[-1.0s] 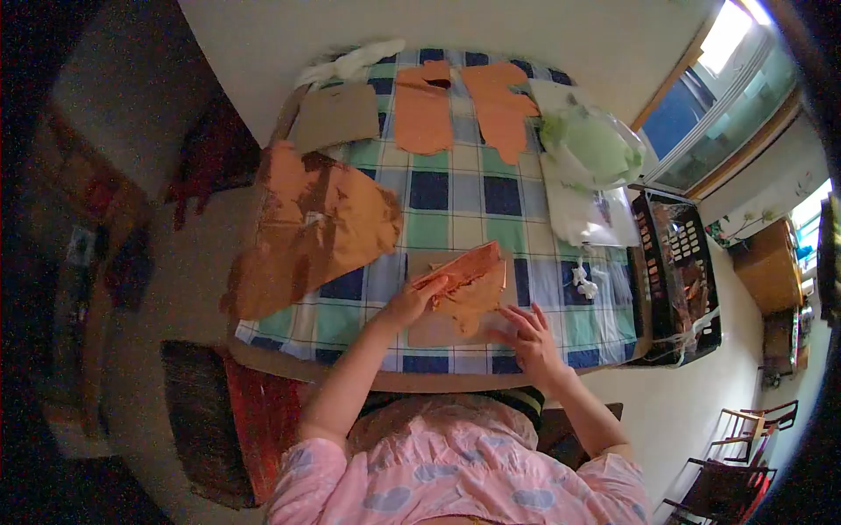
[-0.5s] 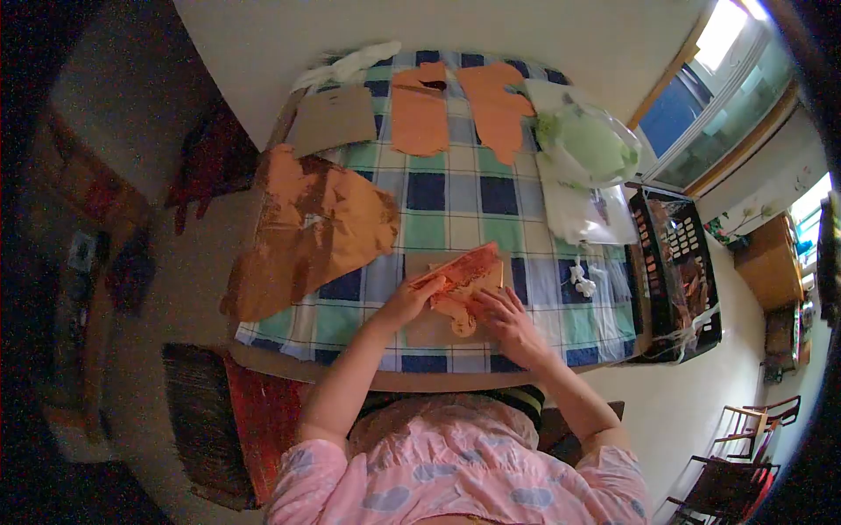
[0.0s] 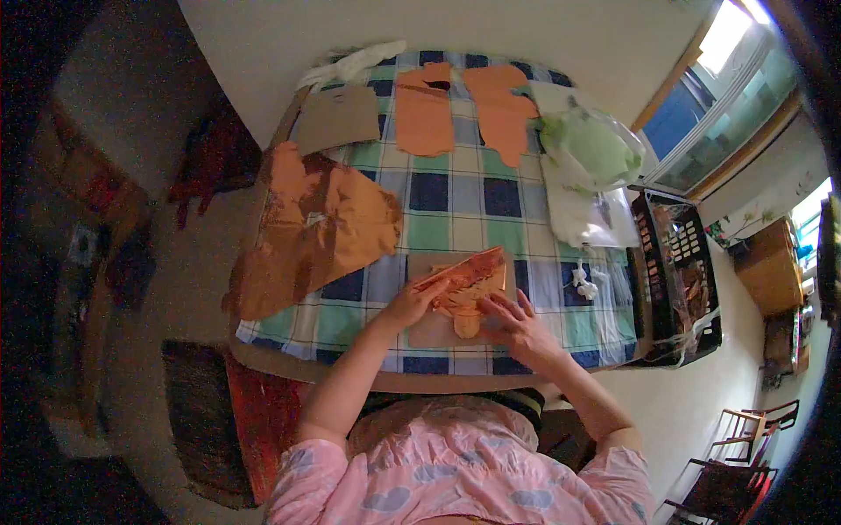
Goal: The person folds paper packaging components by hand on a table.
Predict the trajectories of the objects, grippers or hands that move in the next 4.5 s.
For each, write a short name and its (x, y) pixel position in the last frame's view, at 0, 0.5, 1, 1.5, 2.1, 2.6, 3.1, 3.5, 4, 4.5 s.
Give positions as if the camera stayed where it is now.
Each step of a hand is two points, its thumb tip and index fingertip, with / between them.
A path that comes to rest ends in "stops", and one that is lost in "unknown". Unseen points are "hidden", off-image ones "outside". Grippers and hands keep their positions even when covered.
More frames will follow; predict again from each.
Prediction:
right hand: (509, 341)/(482, 328) (489, 314)/(478, 288) (466, 313)/(459, 291) (465, 317)/(463, 291) (462, 320)/(461, 293) (469, 327)/(460, 305) (489, 328)/(481, 311) (479, 292)/(484, 273) (485, 298)/(480, 284) (477, 317)/(476, 297)

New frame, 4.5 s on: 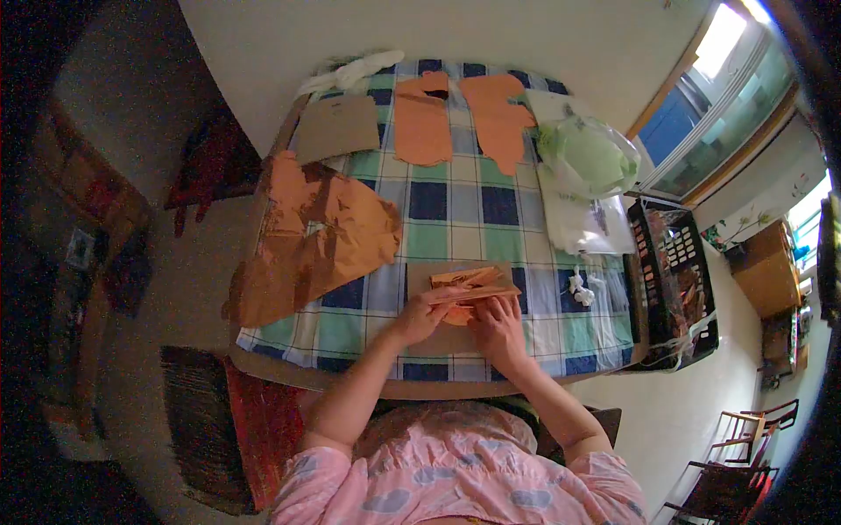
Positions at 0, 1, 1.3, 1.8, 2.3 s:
right hand: (476, 325)/(475, 304) (503, 314)/(504, 302) (486, 330)/(481, 317) (522, 331)/(518, 314) (479, 337)/(468, 312)

